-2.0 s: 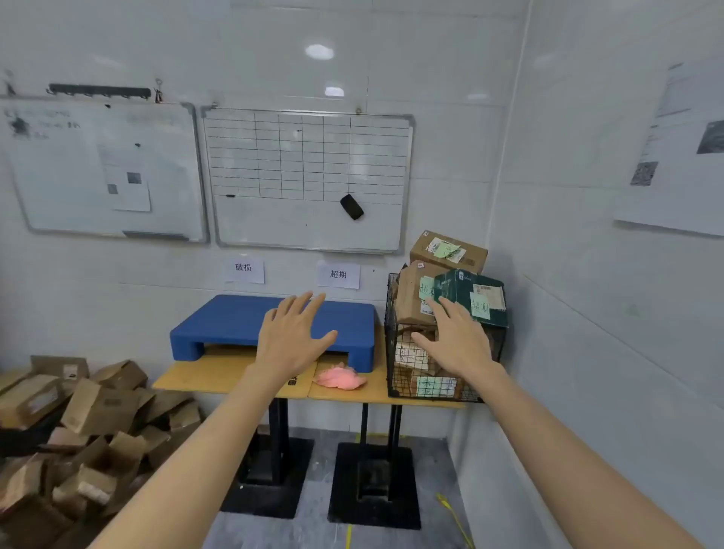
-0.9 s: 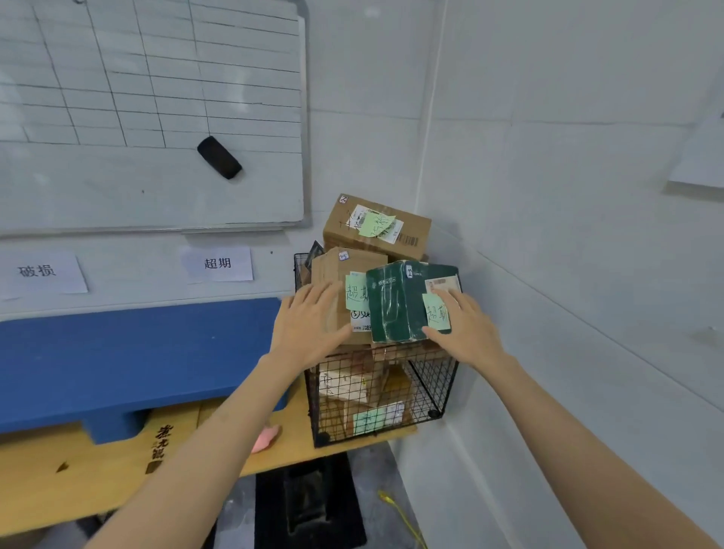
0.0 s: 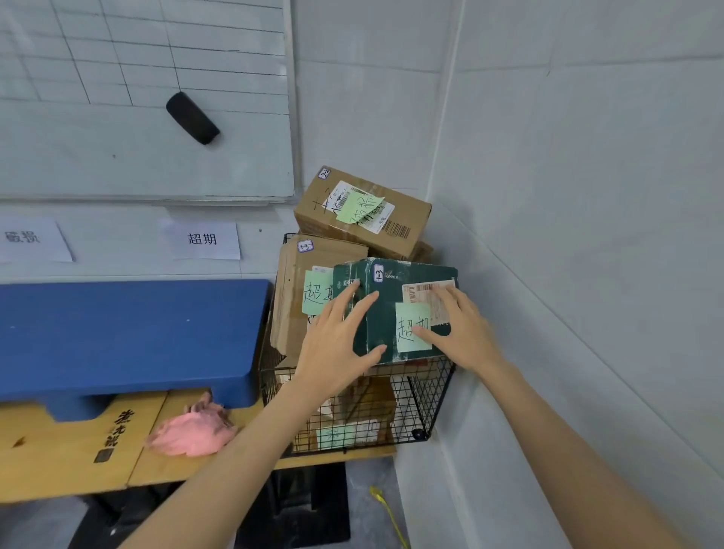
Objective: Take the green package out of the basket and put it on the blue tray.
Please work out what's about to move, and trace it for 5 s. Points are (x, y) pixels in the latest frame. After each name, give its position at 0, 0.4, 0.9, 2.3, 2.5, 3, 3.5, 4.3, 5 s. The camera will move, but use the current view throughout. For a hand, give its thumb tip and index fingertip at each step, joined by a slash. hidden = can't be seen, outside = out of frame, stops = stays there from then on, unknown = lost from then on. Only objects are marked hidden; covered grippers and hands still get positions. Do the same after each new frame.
dark green package: (397, 309) (401, 306) (399, 293) (362, 232) (349, 215) (239, 191) (55, 175) outside (79, 229)
left hand: (386, 342)/(373, 288) (382, 334)/(375, 283) (369, 319)/(360, 266) (324, 271)/(284, 206) (313, 254)/(255, 189) (186, 244)/(105, 171) outside outside (30, 253)/outside
right hand: (412, 325)/(437, 283) (422, 315)/(449, 279) (422, 308)/(448, 268) (395, 259)/(433, 210) (386, 244)/(422, 187) (282, 225)/(335, 155) (112, 214)/(153, 156) (25, 239)/(54, 183) (113, 248)/(140, 214)

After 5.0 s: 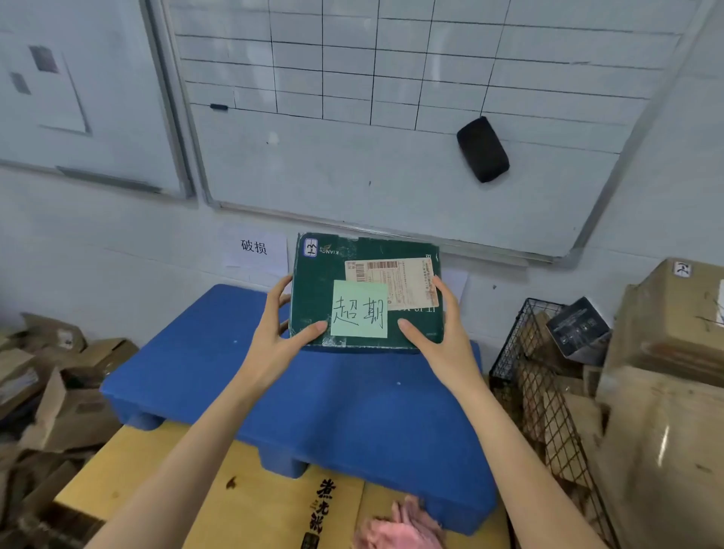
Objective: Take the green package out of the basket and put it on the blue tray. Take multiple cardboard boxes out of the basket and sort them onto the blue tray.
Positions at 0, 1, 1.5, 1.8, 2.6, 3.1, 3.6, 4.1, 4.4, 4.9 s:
dark green package: (366, 291) (370, 356) (372, 356) (392, 351) (442, 334) (449, 331) (452, 341) stops
left hand: (326, 321)/(297, 272) (341, 360)/(325, 339) (346, 378)/(337, 339) (366, 370)/(359, 334) (422, 349)/(414, 318) (430, 345)/(421, 315) (415, 330)/(411, 310) (449, 346)/(443, 310) (512, 409)/(492, 353) outside/(667, 439)
right hand: (402, 324)/(432, 281) (411, 354)/(430, 334) (422, 361)/(439, 336) (444, 365)/(461, 342) (472, 348)/(490, 328) (477, 350)/(497, 329) (463, 350)/(484, 324) (477, 350)/(499, 313) (553, 417)/(580, 362) outside

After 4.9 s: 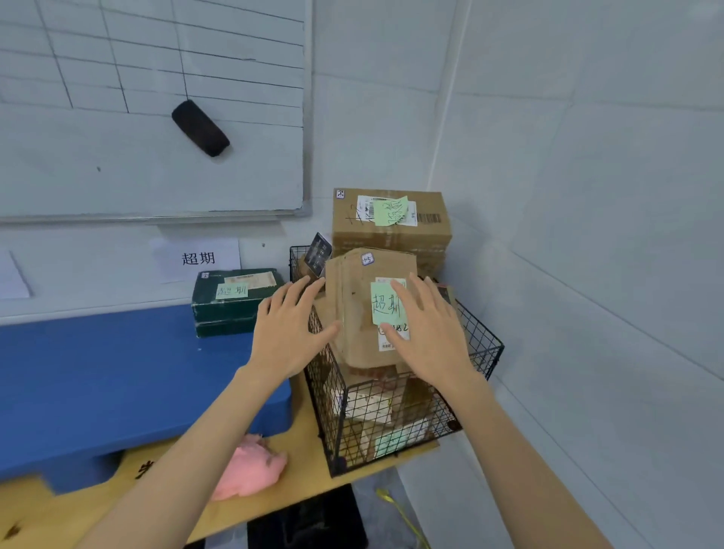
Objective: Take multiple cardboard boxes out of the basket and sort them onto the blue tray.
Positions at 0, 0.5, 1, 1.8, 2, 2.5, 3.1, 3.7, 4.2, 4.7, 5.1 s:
long cardboard box marked 2-2: (390, 220) (390, 220) (388, 221) (395, 170) (398, 166) (400, 172) (408, 152) (387, 168) (322, 162) (145, 170) outside
left hand: (338, 320)/(320, 279) (361, 254)/(339, 225) (360, 223)/(340, 203) (363, 188)/(333, 161) (361, 181)/(338, 154) (362, 183)/(339, 155) (390, 149)/(335, 102) (399, 189)/(349, 134) (347, 209)/(272, 124) (159, 226)/outside outside
right hand: (384, 319)/(396, 275) (430, 261)/(442, 229) (424, 238)/(439, 206) (436, 184)/(468, 154) (441, 179)/(470, 151) (446, 183)/(467, 162) (462, 179)/(463, 163) (442, 185)/(431, 178) (372, 191)/(382, 182) (213, 201)/(247, 192) outside/(65, 213)

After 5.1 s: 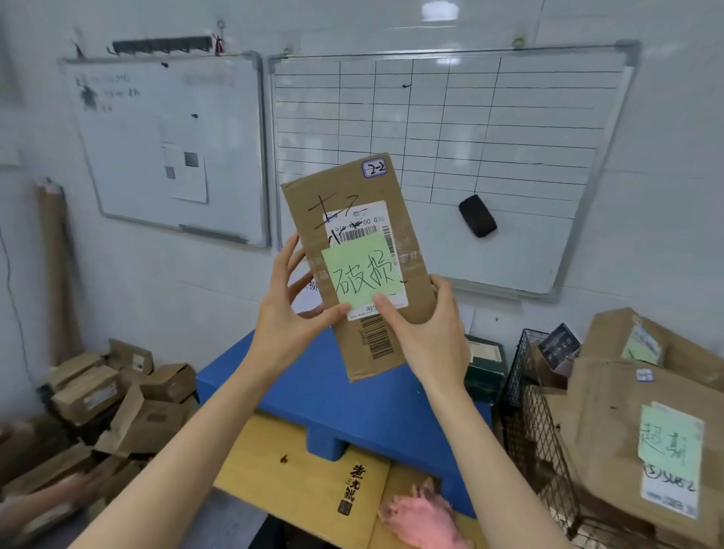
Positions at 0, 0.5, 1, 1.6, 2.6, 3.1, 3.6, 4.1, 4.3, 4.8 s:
long cardboard box marked 2-2: (360, 267) (290, 278) (291, 262) (297, 252) (302, 292) (307, 312) (295, 323) (296, 321) (298, 319) (302, 316)
left hand: (348, 305)/(302, 234) (267, 297)/(221, 244) (259, 253)/(231, 232) (263, 257)/(245, 248) (266, 287)/(260, 284) (270, 304)/(267, 297) (266, 306)/(261, 295) (261, 312)/(256, 298) (259, 313)/(255, 297) (254, 306)/(253, 295)
right hand: (377, 292)/(420, 276) (309, 292)/(335, 276) (316, 263)/(340, 245) (333, 243)/(350, 231) (313, 288)/(336, 278) (323, 307)/(344, 301) (320, 313)/(332, 305) (297, 318)/(314, 311) (298, 315)/(316, 310) (302, 313)/(319, 307)

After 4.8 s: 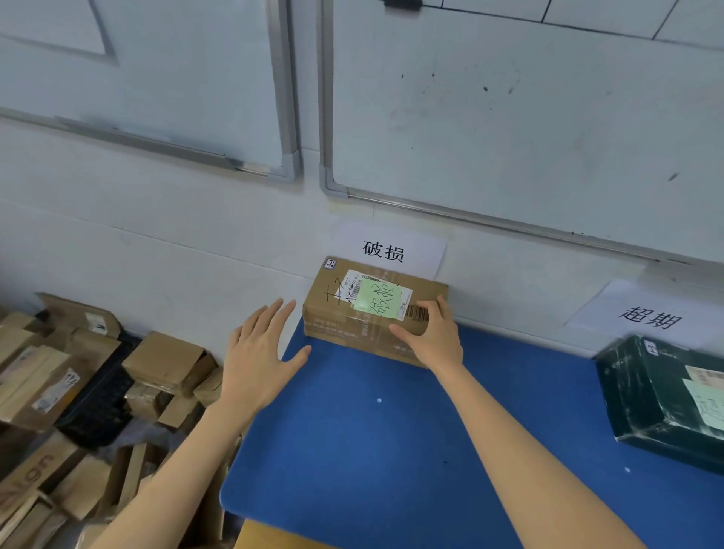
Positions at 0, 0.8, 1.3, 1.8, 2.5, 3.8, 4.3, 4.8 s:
left hand: (307, 344)/(290, 301) (653, 416)/(626, 339) unknown
right hand: (391, 325)/(415, 302) outside unknown

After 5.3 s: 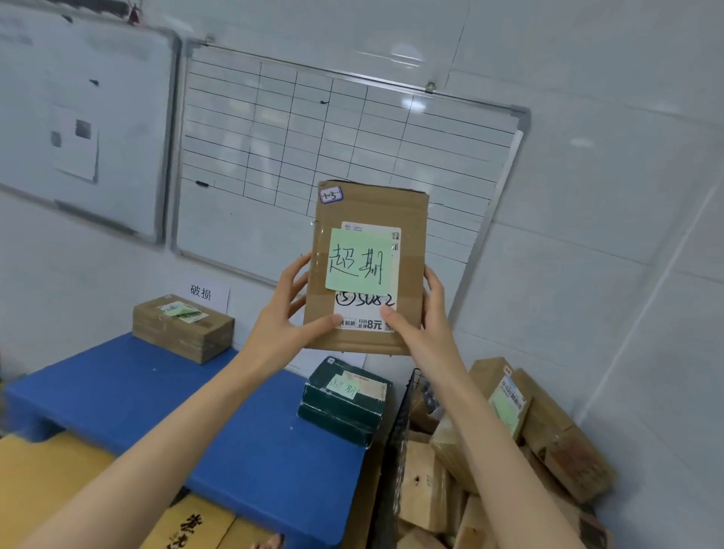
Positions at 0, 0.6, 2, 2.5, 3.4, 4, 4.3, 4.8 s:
cardboard box marked 1-5: (366, 268) (246, 253) (249, 309) (262, 354) (273, 361) (280, 360) (275, 355) (275, 355)
left hand: (342, 315)/(313, 253) (211, 289)/(199, 237) (235, 330)/(219, 299) (249, 362)/(241, 339) (257, 377)/(261, 350) (266, 374)/(270, 348) (272, 350)/(280, 336) (344, 352)/(356, 334)
right hand: (383, 306)/(420, 262) (238, 283)/(291, 250) (255, 329)/(281, 305) (292, 352)/(308, 339) (304, 366)/(321, 354) (316, 375)/(334, 362) (319, 362)/(339, 347) (414, 369)/(441, 348)

